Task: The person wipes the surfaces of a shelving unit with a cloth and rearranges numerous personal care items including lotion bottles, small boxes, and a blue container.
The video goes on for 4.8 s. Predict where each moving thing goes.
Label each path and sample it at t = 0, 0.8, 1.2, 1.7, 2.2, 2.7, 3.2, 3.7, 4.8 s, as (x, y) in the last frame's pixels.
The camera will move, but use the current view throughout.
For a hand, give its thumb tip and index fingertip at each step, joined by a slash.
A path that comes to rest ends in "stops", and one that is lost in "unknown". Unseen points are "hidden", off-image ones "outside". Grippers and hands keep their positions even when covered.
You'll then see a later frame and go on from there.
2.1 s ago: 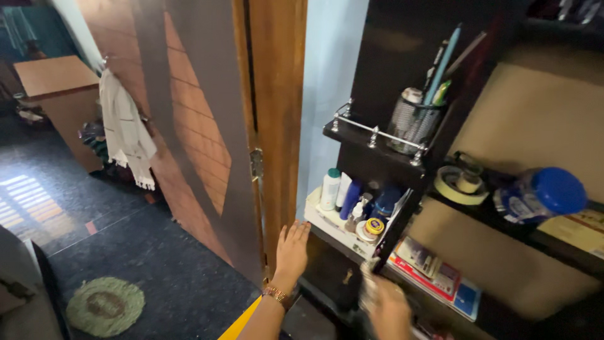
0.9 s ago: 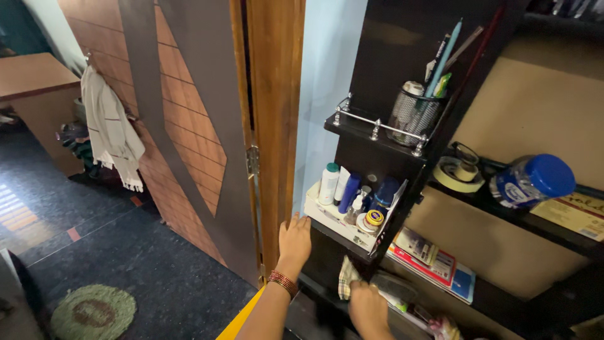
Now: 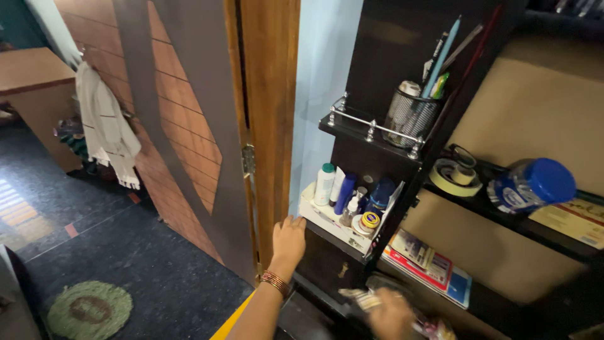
checkered cloth: (363, 299) (498, 315) (398, 314) (299, 267) (301, 285) (305, 227) (281, 249) (293, 250) (305, 242)
small black cabinet door: (328, 264) (328, 262) (312, 269) (305, 284) (300, 270) (300, 283) (281, 287) (281, 281) (294, 259)
left hand: (299, 230)/(303, 219) (340, 263)/(343, 268) (318, 273)/(320, 287) (308, 275)/(313, 276) (300, 281)/(307, 284) (300, 275)/(304, 288) (271, 267)/(280, 271) (295, 229)/(293, 226) (301, 219)/(293, 224)
right hand: (383, 303)/(381, 291) outside/(471, 331) (403, 315)/(404, 298) (313, 267)/(295, 254) (317, 285)/(298, 273) (312, 248)/(301, 232) (293, 264)/(273, 250) (296, 270)/(281, 253) (311, 242)/(311, 234)

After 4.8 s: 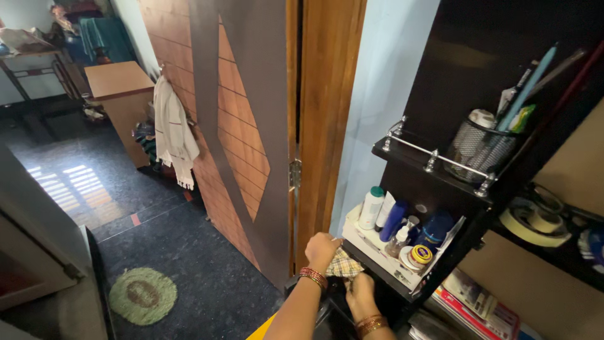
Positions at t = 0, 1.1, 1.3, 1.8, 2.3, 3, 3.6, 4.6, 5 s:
checkered cloth: (344, 264) (324, 287) (299, 327) outside (348, 265) (330, 281) (322, 242) (337, 238) (395, 290)
small black cabinet door: (332, 281) (324, 279) (327, 288) (324, 290) (321, 285) (317, 290) (313, 278) (312, 285) (311, 287)
left hand: (342, 240)/(334, 245) (316, 271)/(314, 277) (316, 271)/(316, 277) (320, 266)/(312, 272) (316, 263)/(300, 273) (313, 262)/(292, 249) (308, 247)/(297, 229) (306, 258)/(292, 245) unknown
right hand: (351, 265)/(352, 257) (320, 292)/(332, 269) (310, 328)/(311, 299) (329, 321)/(325, 312) (349, 260)/(349, 256) (340, 282)/(338, 272) (326, 268)/(316, 244) (343, 264)/(333, 249) (396, 314)/(392, 292)

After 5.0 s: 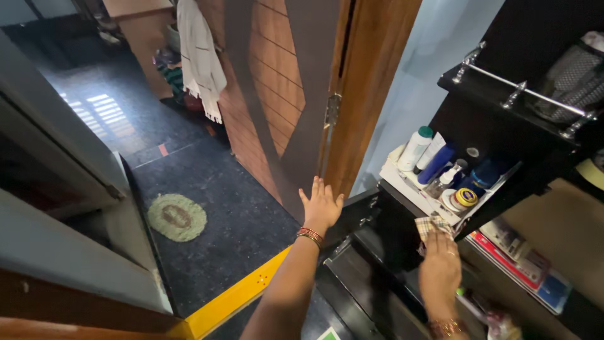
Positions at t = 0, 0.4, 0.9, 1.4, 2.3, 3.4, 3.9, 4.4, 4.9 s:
checkered cloth: (432, 228) (365, 193) (369, 185) (353, 193) (362, 193) (423, 214) (474, 265) (413, 269) (406, 260)
right hand: (431, 249)/(429, 229) (372, 213)/(363, 193) (371, 213)/(356, 192) (362, 217)/(349, 196) (364, 216)/(352, 195) (414, 233)/(419, 214) (482, 275)/(496, 254) (425, 263)/(421, 255) (419, 272)/(409, 245)

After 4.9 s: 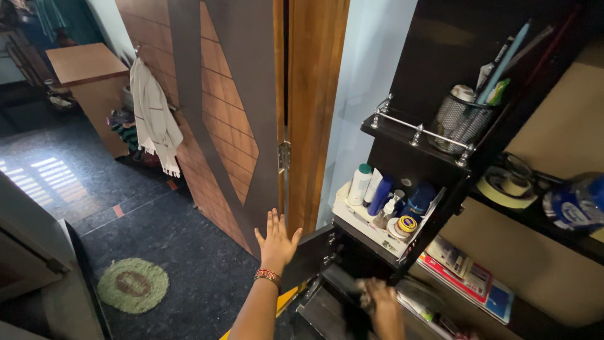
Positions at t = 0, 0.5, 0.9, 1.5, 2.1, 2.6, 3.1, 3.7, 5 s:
checkered cloth: (368, 293) (399, 287) (343, 258) (319, 259) (346, 263) (342, 252) (351, 254) (329, 254) (303, 239)
left hand: (300, 229)/(280, 214) (299, 231)/(282, 218) (300, 230)/(282, 217) (299, 230)/(282, 219) (300, 229)/(284, 220) (300, 232)/(285, 225) stops
right hand: (381, 303)/(369, 277) (391, 300)/(387, 280) (353, 267)/(355, 252) (320, 247)/(314, 244) (343, 252)/(338, 258) (339, 263)/(331, 254) (350, 251)/(348, 252) (337, 264)/(331, 252) (333, 242)/(319, 224)

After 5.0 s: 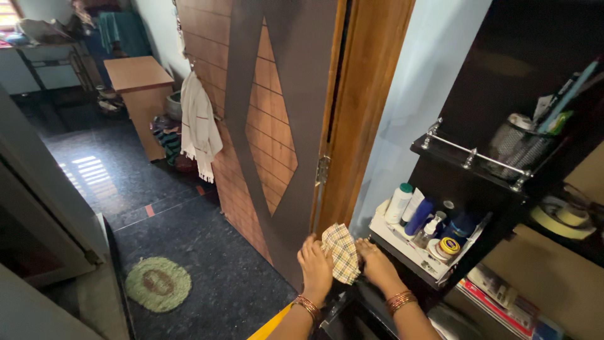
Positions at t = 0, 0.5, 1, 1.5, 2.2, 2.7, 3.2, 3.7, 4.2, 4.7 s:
checkered cloth: (341, 253) (340, 250) (294, 303) (316, 293) (332, 261) (335, 278) (340, 278) (361, 262) (348, 247) (350, 245)
small black cabinet door: (340, 281) (336, 280) (339, 278) (342, 275) (328, 282) (350, 272) (356, 265) (341, 276) stops
left hand: (332, 251)/(323, 241) (353, 259)/(349, 247) (286, 292)/(285, 297) (304, 278)/(310, 276) (357, 255)/(353, 241) (337, 251)/(330, 260) (336, 251)/(333, 258) (344, 256)/(331, 259) (328, 247)/(325, 250) (330, 251)/(322, 249)
right hand: (370, 258)/(357, 239) (368, 255)/(359, 241) (370, 260)/(356, 243) (369, 262)/(356, 243) (367, 263)/(358, 243) (354, 254)/(356, 239) (334, 278)/(329, 277) (364, 263)/(366, 253) (342, 257)/(342, 244) (348, 257)/(347, 245)

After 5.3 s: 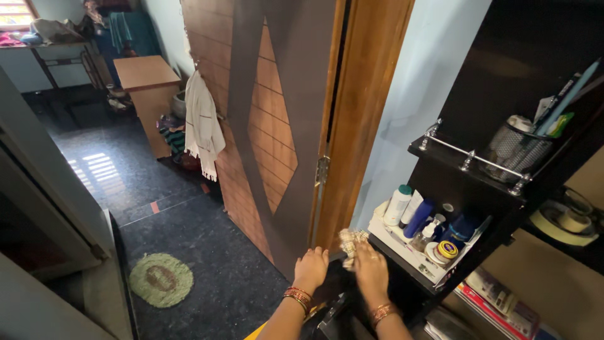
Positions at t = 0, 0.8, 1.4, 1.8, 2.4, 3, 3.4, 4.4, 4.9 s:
checkered cloth: (352, 245) (346, 248) (373, 269) (355, 245) (365, 240) (397, 324) (348, 255) (317, 291) (333, 268)
small black cabinet door: (337, 280) (334, 282) (343, 271) (338, 274) (343, 272) (343, 275) (332, 279) (341, 269) (355, 270)
left hand: (326, 252)/(320, 253) (325, 249)/(321, 254) (326, 249)/(321, 254) (324, 249)/(320, 254) (324, 250)/(320, 255) (324, 250)/(322, 256) (325, 250)/(322, 255) (326, 251)/(326, 255) (336, 278)/(338, 271)
right hand: (352, 258)/(349, 246) (351, 260)/(350, 245) (381, 282)/(381, 273) (354, 263)/(357, 248) (371, 252)/(370, 238) (410, 323)/(409, 308) (357, 263)/(358, 248) (308, 286)/(312, 281) (347, 275)/(344, 274)

